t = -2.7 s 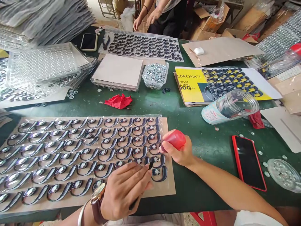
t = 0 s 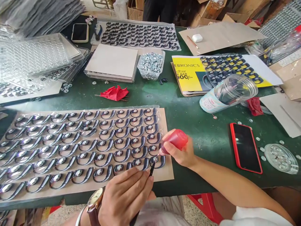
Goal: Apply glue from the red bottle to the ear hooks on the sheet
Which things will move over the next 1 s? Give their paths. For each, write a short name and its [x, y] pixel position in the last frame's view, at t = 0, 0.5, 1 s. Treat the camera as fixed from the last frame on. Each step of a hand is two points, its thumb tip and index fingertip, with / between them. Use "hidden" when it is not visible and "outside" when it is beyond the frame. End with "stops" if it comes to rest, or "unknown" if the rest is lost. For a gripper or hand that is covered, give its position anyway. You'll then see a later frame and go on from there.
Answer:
red glue bottle: [175, 140] [170, 146] [172, 142]
left hand: [151, 190]/[153, 179] [156, 196]/[157, 185] [156, 195]/[156, 184]
right hand: [163, 145]/[165, 144] [157, 152]/[160, 153] [159, 147]/[163, 149]

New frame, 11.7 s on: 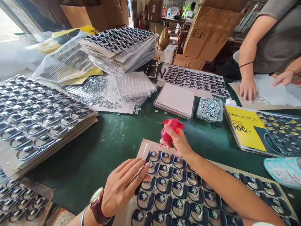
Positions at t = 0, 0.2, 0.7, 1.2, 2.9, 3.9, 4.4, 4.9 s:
red glue bottle: [169, 131] [166, 129] [162, 135] [163, 134] [166, 133] [166, 136] stops
black tweezers: [143, 169] [144, 169] [153, 162] [154, 162] [153, 161] [144, 154] [137, 152] [136, 151]
left hand: [143, 178]/[151, 167] [147, 178]/[151, 167] [154, 182]/[158, 173] [156, 184]/[158, 174] [154, 179]/[157, 171] [141, 156]/[145, 156] [140, 151]/[142, 152] [139, 149]/[141, 151]
right hand: [165, 125]/[165, 135] [159, 129]/[161, 137] [153, 144]/[155, 144] [154, 142]/[158, 144] [157, 139]/[160, 145] [155, 144]/[159, 148] stops

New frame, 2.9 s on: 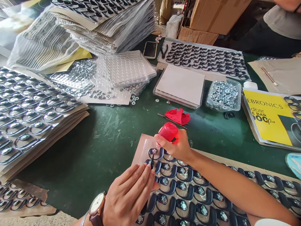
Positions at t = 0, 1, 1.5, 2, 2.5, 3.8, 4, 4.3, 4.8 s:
red glue bottle: [167, 132] [167, 136] [167, 137] [165, 136] [167, 142] [167, 146] [166, 147] [167, 148] [164, 152]
black tweezers: [152, 163] [140, 156] [131, 153] [131, 152] [136, 180] [145, 177] [146, 177] [142, 178] [128, 171]
left hand: [153, 186]/[156, 176] [136, 159]/[142, 159] [136, 152]/[139, 152] [135, 150]/[137, 151] [133, 189]/[139, 183] [141, 197]/[147, 189] [139, 197]/[146, 189] [137, 190]/[146, 184] [133, 170]/[138, 171]
right hand: [156, 137]/[160, 143] [154, 143]/[159, 147] [153, 143]/[159, 147] [152, 144]/[158, 149] [152, 151]/[159, 155] [154, 153]/[158, 155] [153, 154]/[158, 157] [154, 156]/[158, 159] [151, 161]/[156, 162]

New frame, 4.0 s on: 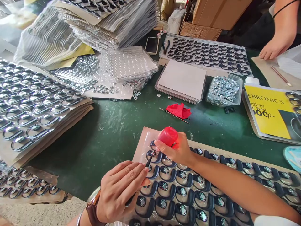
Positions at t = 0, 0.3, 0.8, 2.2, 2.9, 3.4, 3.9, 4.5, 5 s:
red glue bottle: [167, 137] [168, 138] [165, 142] [163, 154] [164, 155] [163, 157] [164, 158] [162, 152] [167, 166]
black tweezers: [148, 163] [144, 164] [132, 158] [142, 186] [141, 186] [127, 184] [122, 176] [141, 188] [138, 207]
left hand: [142, 180]/[148, 173] [140, 175]/[148, 169] [136, 157]/[140, 158] [136, 211]/[143, 200] [134, 204]/[142, 197] [130, 182]/[135, 183] [127, 172]/[131, 174] [133, 211]/[141, 200] outside/[138, 221]
right hand: [155, 143]/[160, 146] [155, 145]/[160, 148] [153, 149]/[158, 151] [149, 163]/[154, 164] [150, 164]/[155, 164] [149, 168]/[156, 171] [150, 170]/[156, 168] [150, 163]/[153, 159] [152, 179]/[156, 173]

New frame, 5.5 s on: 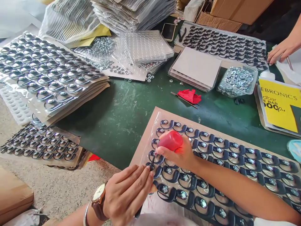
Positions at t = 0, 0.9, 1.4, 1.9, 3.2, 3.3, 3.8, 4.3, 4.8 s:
red glue bottle: [170, 141] [172, 139] [171, 139] [173, 139] [167, 156] [166, 156] [170, 154] stops
black tweezers: [152, 164] [153, 164] [152, 164] [149, 162] [144, 183] [144, 184] [145, 182] [145, 181] [142, 181]
left hand: [152, 188]/[153, 178] [151, 190]/[154, 178] [150, 190]/[154, 178] [144, 173]/[152, 169] [141, 211]/[144, 197] [141, 211]/[145, 198] [139, 207]/[144, 198] [137, 206]/[144, 196] [135, 195]/[142, 191]
right hand: [157, 149]/[162, 149] [160, 145]/[163, 147] [159, 145]/[163, 148] [161, 145]/[164, 148] [153, 166]/[158, 163] [152, 166]/[158, 164] [156, 161]/[161, 162] stops

